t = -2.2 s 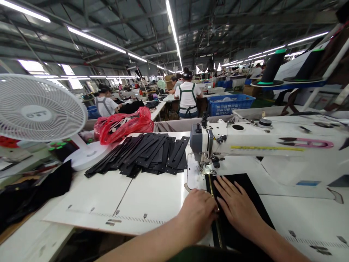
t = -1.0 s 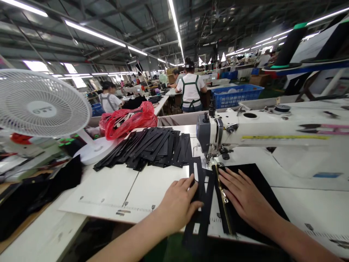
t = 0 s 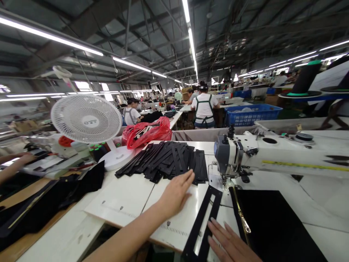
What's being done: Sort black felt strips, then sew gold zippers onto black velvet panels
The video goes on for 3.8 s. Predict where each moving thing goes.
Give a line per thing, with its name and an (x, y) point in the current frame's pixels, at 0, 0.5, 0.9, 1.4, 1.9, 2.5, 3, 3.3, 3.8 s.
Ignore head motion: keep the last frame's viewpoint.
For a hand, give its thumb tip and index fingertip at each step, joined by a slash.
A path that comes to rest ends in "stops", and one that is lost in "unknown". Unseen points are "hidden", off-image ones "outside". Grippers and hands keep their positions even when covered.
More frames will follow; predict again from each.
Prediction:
black velvet panel with gold zipper: (270, 226) (276, 233) (275, 233) (275, 235) (279, 232) (279, 232) (280, 237) (274, 239) (274, 237)
black slotted felt strip: (203, 224) (208, 244) (219, 242) (238, 232) (235, 226) (231, 220) (238, 232) (239, 238) (239, 235)
left hand: (189, 189)/(195, 172) outside/(209, 228) (206, 212)/(215, 208) (229, 208)/(234, 202) (222, 210)/(228, 203) (220, 210)/(229, 204) (223, 207)/(233, 203) (224, 207)/(233, 204) (230, 210)/(237, 206)
right hand: (224, 251)/(208, 237) (247, 218)/(235, 204) (244, 219)/(233, 201) (246, 225)/(236, 200) (239, 224)/(230, 204) (238, 223)/(230, 204) (242, 224)/(234, 202) (244, 224)/(231, 203) (244, 225)/(230, 202)

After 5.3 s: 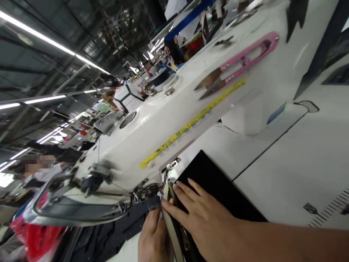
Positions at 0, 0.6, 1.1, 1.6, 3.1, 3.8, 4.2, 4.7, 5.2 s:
black velvet panel with gold zipper: (215, 196) (216, 199) (215, 207) (205, 205) (208, 199) (203, 206) (202, 201) (194, 193) (197, 192)
black slotted felt strip: (183, 239) (186, 240) (189, 242) (184, 238) (188, 222) (180, 221) (181, 220) (176, 211) (180, 210)
left hand: (166, 223)/(170, 205) (162, 220)/(174, 200) (171, 212)/(174, 199) (167, 209)/(171, 200) (169, 203)/(173, 196) (172, 233)/(177, 220) (173, 229)/(177, 211) (168, 218)/(174, 205) (172, 225)/(175, 207)
right hand: (180, 230)/(163, 201) (180, 218)/(171, 198) (191, 215)/(171, 202) (189, 214)/(165, 204) (186, 203)/(172, 194) (189, 226)/(170, 210) (186, 222)/(170, 209) (174, 207)/(168, 206) (176, 189)/(176, 189)

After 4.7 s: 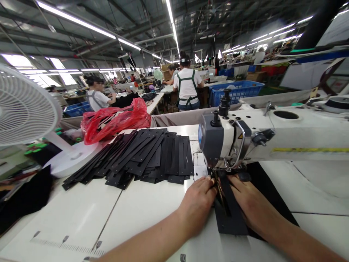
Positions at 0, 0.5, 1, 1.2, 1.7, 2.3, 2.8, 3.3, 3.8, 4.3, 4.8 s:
black velvet panel with gold zipper: (257, 195) (256, 196) (254, 197) (260, 197) (262, 195) (261, 194) (261, 190) (260, 182) (257, 178) (256, 172) (253, 173)
black slotted felt strip: (226, 195) (226, 197) (227, 197) (222, 195) (224, 194) (224, 194) (224, 190) (223, 183) (221, 180) stops
left hand: (216, 194)/(222, 190) (219, 201)/(225, 192) (219, 201)/(223, 193) (218, 212)/(223, 203) (223, 218)/(226, 209) (222, 216)/(226, 207) (223, 208)/(226, 201) (220, 199)/(223, 194) (216, 191)/(222, 186) (215, 187)/(220, 184) (212, 182)/(217, 183)
right hand: (229, 192)/(218, 187) (227, 180)/(223, 181) (227, 173)/(227, 178) (237, 209)/(223, 199) (244, 224)/(225, 208) (243, 224)/(225, 209) (243, 215)/(225, 203) (239, 201)/(222, 192) (234, 190)/(221, 187) (233, 179)/(225, 182) (231, 176)/(228, 182)

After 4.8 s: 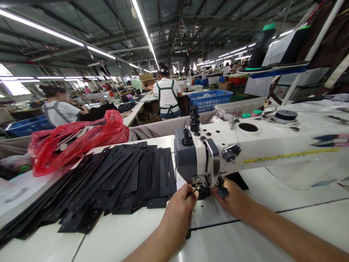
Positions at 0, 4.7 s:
black velvet panel with gold zipper: (232, 180) (256, 237)
black slotted felt strip: (203, 191) (235, 191)
left hand: (195, 197)/(200, 197) (207, 219)/(210, 206)
right hand: (212, 186)/(211, 193) (246, 168)/(245, 171)

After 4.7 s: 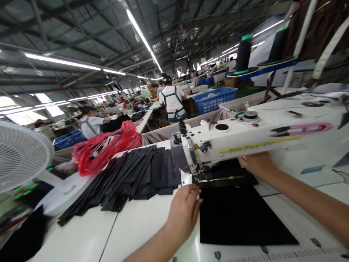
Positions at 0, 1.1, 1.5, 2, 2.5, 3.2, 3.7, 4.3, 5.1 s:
black velvet panel with gold zipper: (240, 211) (231, 207) (231, 208) (233, 207) (231, 201) (231, 199) (223, 208) (221, 222) (222, 216)
black slotted felt strip: (225, 178) (225, 175) (224, 174) (224, 175) (223, 171) (224, 170) (215, 197) (214, 193) (213, 179)
left hand: (202, 200)/(205, 191) (195, 188)/(198, 186) (195, 188)/(197, 186) (195, 188)/(197, 186) (194, 185)/(197, 184) (194, 182)/(196, 182) (191, 200)/(195, 191) (213, 220)/(212, 201) (204, 188)/(205, 185)
right hand: (233, 159)/(235, 162) (205, 189)/(199, 180) (204, 190)/(199, 181) (204, 190)/(199, 181) (204, 186)/(198, 178) (207, 183)/(201, 174) unknown

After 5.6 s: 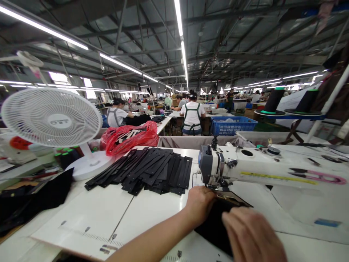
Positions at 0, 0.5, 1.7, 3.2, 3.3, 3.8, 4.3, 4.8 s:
black velvet panel with gold zipper: (221, 222) (234, 236) (240, 239) (241, 235) (241, 233) (239, 226) (238, 221) (238, 222)
black slotted felt strip: (229, 197) (209, 230) (214, 234) (215, 231) (215, 230) (216, 225) (218, 219) (214, 220)
left hand: (214, 198)/(216, 198) (204, 213)/(202, 218) (205, 210)/(207, 204) (206, 210)/(210, 208) (206, 209)/(211, 207) (205, 208)/(211, 203) (206, 213)/(213, 209) (208, 245)/(217, 237)
right hand: (225, 222)/(216, 214) (246, 207)/(235, 200) (232, 196)/(231, 195) (213, 209)/(210, 197) (213, 208)/(210, 196) (217, 211)/(210, 204) (220, 214)/(215, 211) (229, 254)/(216, 241)

